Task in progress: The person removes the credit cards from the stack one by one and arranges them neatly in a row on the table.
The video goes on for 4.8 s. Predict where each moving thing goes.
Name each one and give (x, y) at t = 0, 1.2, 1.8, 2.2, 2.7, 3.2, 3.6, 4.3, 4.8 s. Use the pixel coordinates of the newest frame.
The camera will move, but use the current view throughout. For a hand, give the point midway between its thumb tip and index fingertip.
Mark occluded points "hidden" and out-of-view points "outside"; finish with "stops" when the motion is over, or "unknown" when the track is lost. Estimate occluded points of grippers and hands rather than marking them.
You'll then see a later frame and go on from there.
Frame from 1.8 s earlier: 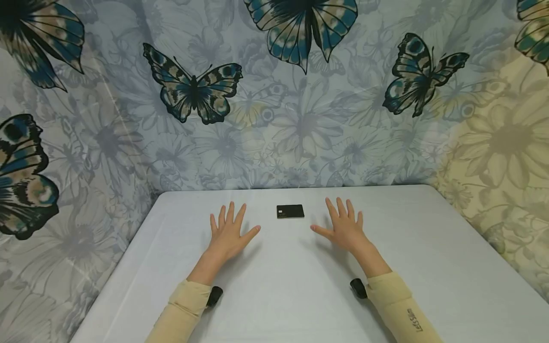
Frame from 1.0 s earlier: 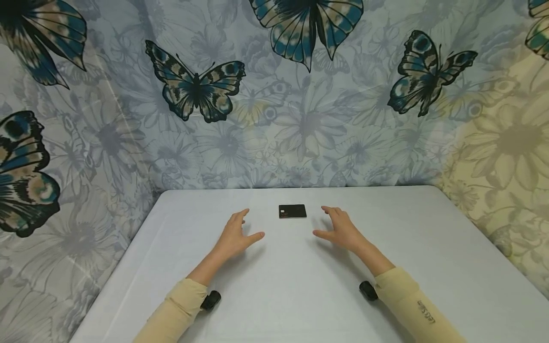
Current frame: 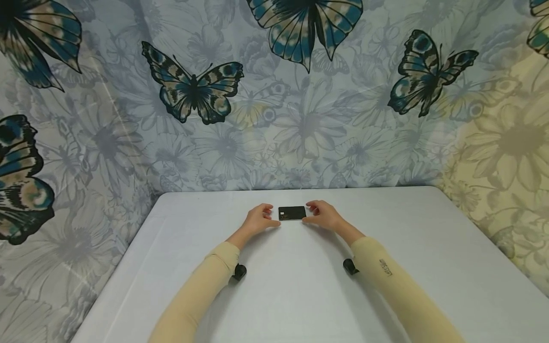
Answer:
black credit card: (292, 212) (292, 211) (291, 211) (287, 212) (276, 220) (262, 229) (245, 237) (218, 247) (206, 255)
left hand: (284, 216) (290, 214) (288, 211) (283, 214) (273, 221) (257, 231) (240, 238) (212, 248) (200, 254)
right hand: (312, 213) (309, 212) (309, 210) (305, 213) (297, 220) (283, 230) (267, 237) (238, 249) (226, 257)

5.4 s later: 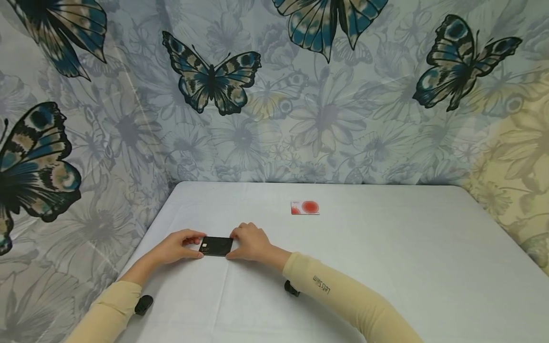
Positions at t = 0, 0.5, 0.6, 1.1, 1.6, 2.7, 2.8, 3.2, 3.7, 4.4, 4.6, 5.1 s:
left hand: (211, 245) (211, 245) (211, 246) (211, 245) (227, 248) (293, 257) (295, 259) (299, 266) (299, 265) (304, 252) (305, 243) (304, 225)
right hand: (236, 249) (236, 249) (236, 249) (236, 249) (247, 247) (321, 259) (323, 260) (326, 266) (322, 265) (324, 250) (325, 243) (325, 222)

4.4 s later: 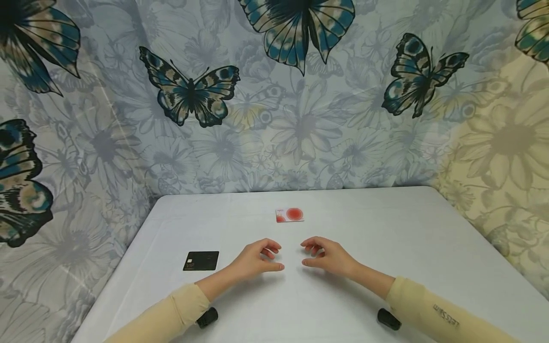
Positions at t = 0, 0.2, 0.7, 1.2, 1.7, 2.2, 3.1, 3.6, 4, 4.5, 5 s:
white and red credit card: (289, 215) (289, 215) (289, 215) (289, 215) (289, 215) (290, 215) (289, 213) (289, 215) (286, 222) (278, 233) (270, 246)
left hand: (289, 258) (290, 250) (289, 231) (287, 218) (287, 216) (287, 217) (287, 214) (287, 215) (283, 222) (275, 236) (267, 248)
right hand: (310, 256) (309, 249) (309, 228) (308, 216) (306, 214) (306, 215) (306, 212) (306, 215) (303, 223) (297, 234) (289, 247)

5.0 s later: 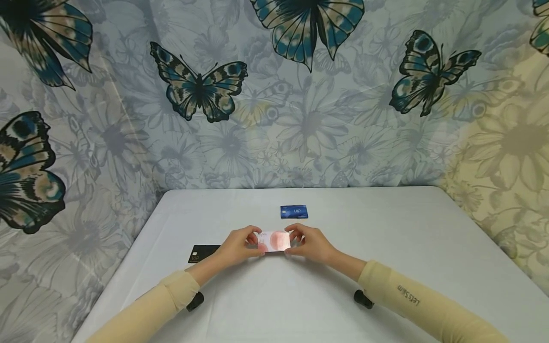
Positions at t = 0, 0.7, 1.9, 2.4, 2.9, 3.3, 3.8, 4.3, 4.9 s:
white and red credit card: (274, 241) (257, 246) (238, 247) stops
left hand: (270, 244) (254, 253) (236, 255) (233, 254) (233, 255) (232, 255) (233, 255) (233, 255) (247, 256)
right hand: (293, 243) (276, 252) (257, 255) (256, 255) (256, 256) (256, 256) (256, 255) (257, 255) (268, 254)

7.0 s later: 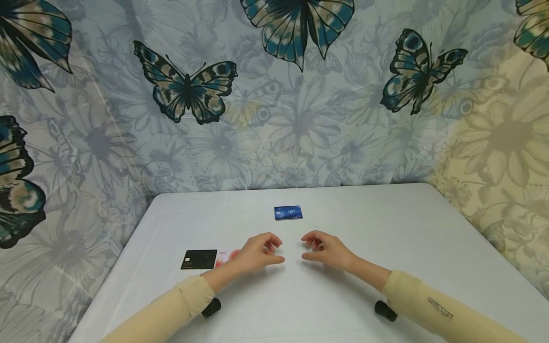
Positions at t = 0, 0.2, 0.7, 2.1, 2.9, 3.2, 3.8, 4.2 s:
left hand: (290, 253) (290, 244) (287, 227) (287, 214) stops
right hand: (310, 249) (310, 242) (308, 226) (304, 214) stops

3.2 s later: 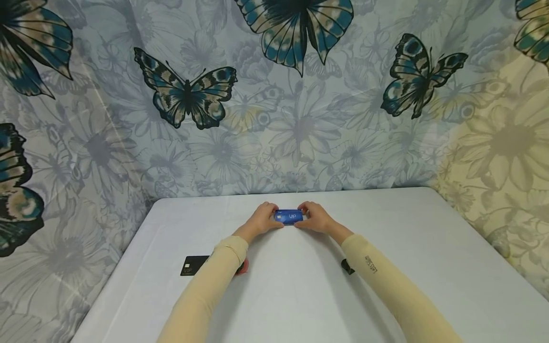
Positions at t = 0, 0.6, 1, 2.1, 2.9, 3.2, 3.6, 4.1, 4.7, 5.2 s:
blue VIP credit card: (289, 216) (289, 214) (290, 214) (285, 234) (277, 252) (273, 255) (271, 258) (267, 260) stops
left hand: (288, 218) (288, 215) (288, 216) (282, 236) (274, 256) (271, 259) (267, 262) (264, 263) stops
right hand: (304, 217) (306, 214) (307, 216) (302, 236) (295, 254) (292, 257) (288, 260) (285, 261) stops

